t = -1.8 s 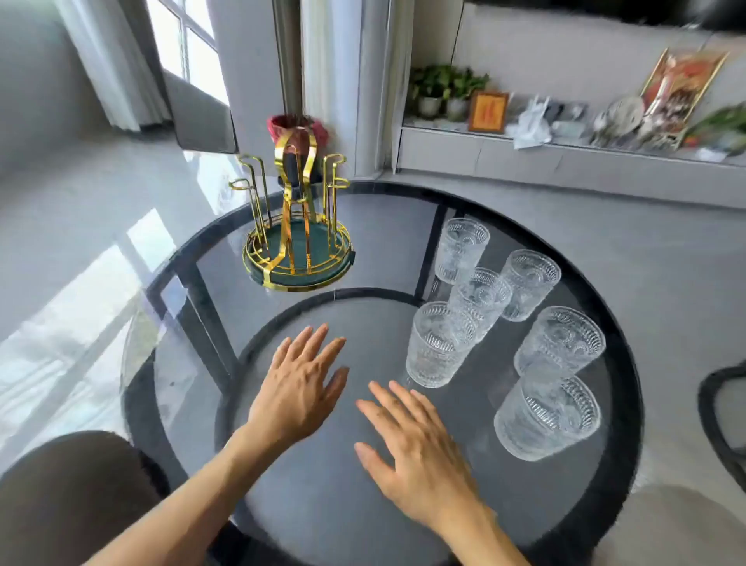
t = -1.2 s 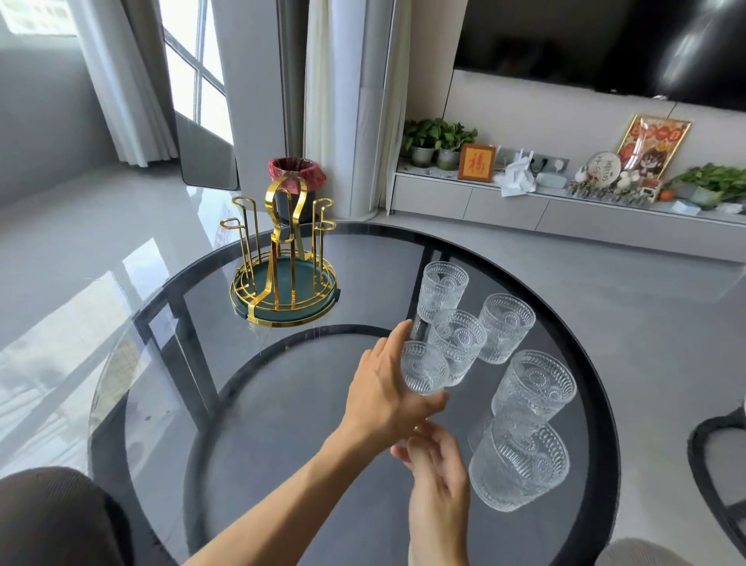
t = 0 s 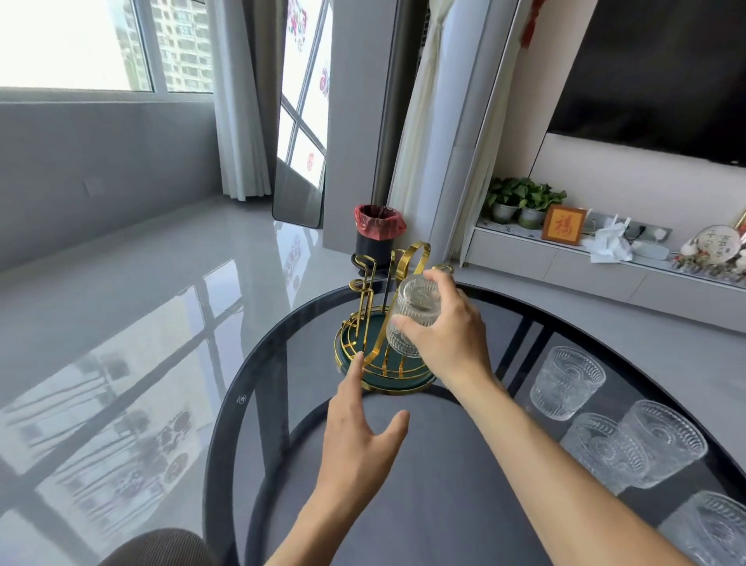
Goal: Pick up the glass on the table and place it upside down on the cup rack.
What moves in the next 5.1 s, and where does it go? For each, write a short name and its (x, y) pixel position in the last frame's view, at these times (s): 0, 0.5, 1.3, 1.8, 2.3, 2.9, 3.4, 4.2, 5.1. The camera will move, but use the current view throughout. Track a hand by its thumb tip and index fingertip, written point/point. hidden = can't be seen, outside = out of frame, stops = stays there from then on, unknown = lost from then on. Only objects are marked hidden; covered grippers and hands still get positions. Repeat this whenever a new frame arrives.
ribbed clear glass: (414, 315) (412, 335) stops
ribbed clear glass: outside outside outside (597, 486) (537, 313) (459, 313) (453, 322) stops
ribbed clear glass: (603, 453) (603, 453) (603, 453) (603, 453) (603, 453) (603, 453) (603, 453) (603, 453) (535, 372)
left hand: (404, 412)/(361, 351) (424, 458)/(410, 391) outside (634, 517)/(569, 438) (466, 318)/(448, 275) (465, 317)/(432, 246) (463, 321)/(444, 258) (623, 486)/(589, 409) (587, 404)/(534, 309)
right hand: (397, 316)/(423, 277) (415, 358)/(442, 309) outside (655, 502)/(593, 467) (549, 283)/(569, 280) (441, 314)/(456, 283) (464, 344)/(472, 301) (635, 535)/(637, 514) (569, 350)/(523, 346)

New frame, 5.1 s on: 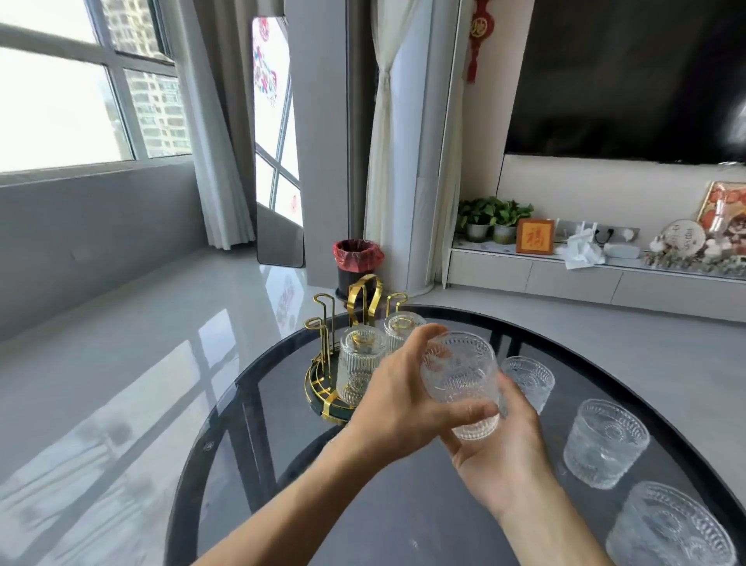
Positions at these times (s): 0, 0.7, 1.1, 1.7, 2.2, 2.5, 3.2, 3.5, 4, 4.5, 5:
ribbed clear glass: (460, 383) (416, 274) (394, 301) (397, 311) stops
ribbed clear glass: (667, 532) (667, 532) (667, 532) (667, 532) (667, 532) (686, 536) (522, 438) (433, 301) (365, 235) (353, 286) (356, 292)
left hand: (491, 406)/(449, 325) (386, 319)/(374, 264) (388, 325)/(382, 264) (399, 315)/(380, 265) (612, 517)/(585, 425) outside/(644, 457) (541, 475)/(501, 390) (371, 319)/(361, 289) (377, 332)/(361, 283) (368, 326)/(363, 285) (368, 323)/(363, 283)
right hand: (485, 359)/(452, 360) (396, 259)/(425, 239) (377, 298)/(388, 272) (394, 306)/(405, 290) (662, 497)/(643, 476) outside (554, 423)/(510, 416) (455, 281)/(447, 287) (352, 222)/(373, 201) (340, 290)/(349, 267) (347, 271)/(350, 278)

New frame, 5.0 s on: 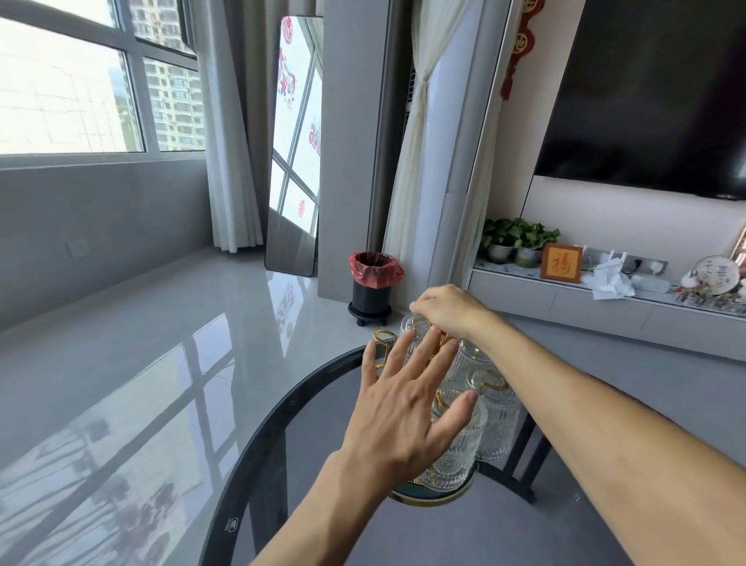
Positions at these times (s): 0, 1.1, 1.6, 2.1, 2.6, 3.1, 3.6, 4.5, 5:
ribbed clear glass: hidden outside (717, 534) (713, 532) (596, 319) (399, 299) (382, 320) (381, 361) (381, 361)
left hand: (470, 390)/(454, 331) outside/(636, 489) outside/(682, 464) outside/(695, 434) (512, 420)/(468, 344) (500, 435)/(457, 356) (498, 436)/(458, 360) (498, 442)/(456, 360) (583, 556)/(573, 463)
right hand: (415, 306)/(416, 313) outside outside/(732, 546) outside/(676, 493) (637, 313)/(609, 307) (383, 293)/(412, 250) (363, 320)/(378, 272) (391, 314)/(391, 309) (651, 464)/(642, 443)

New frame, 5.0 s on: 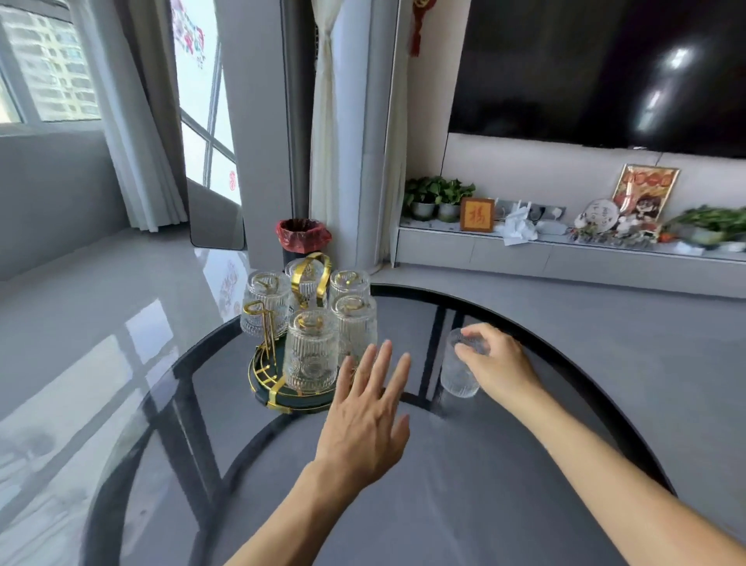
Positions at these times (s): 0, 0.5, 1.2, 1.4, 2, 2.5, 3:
ribbed clear glass: (463, 363) (463, 363) (460, 393) (429, 386) (275, 289) (232, 286) (257, 309)
left hand: (409, 417)/(404, 354) (438, 444)/(411, 396) (429, 439)/(408, 403) (410, 446)/(404, 413) (289, 351)/(246, 283) (263, 313)/(214, 275) (282, 335)/(237, 300)
right hand: (463, 348)/(463, 335) (466, 397)/(508, 365) (433, 416)/(454, 387) (406, 419)/(422, 372) (249, 297)/(302, 250) (276, 240)/(279, 242) (291, 247)/(299, 253)

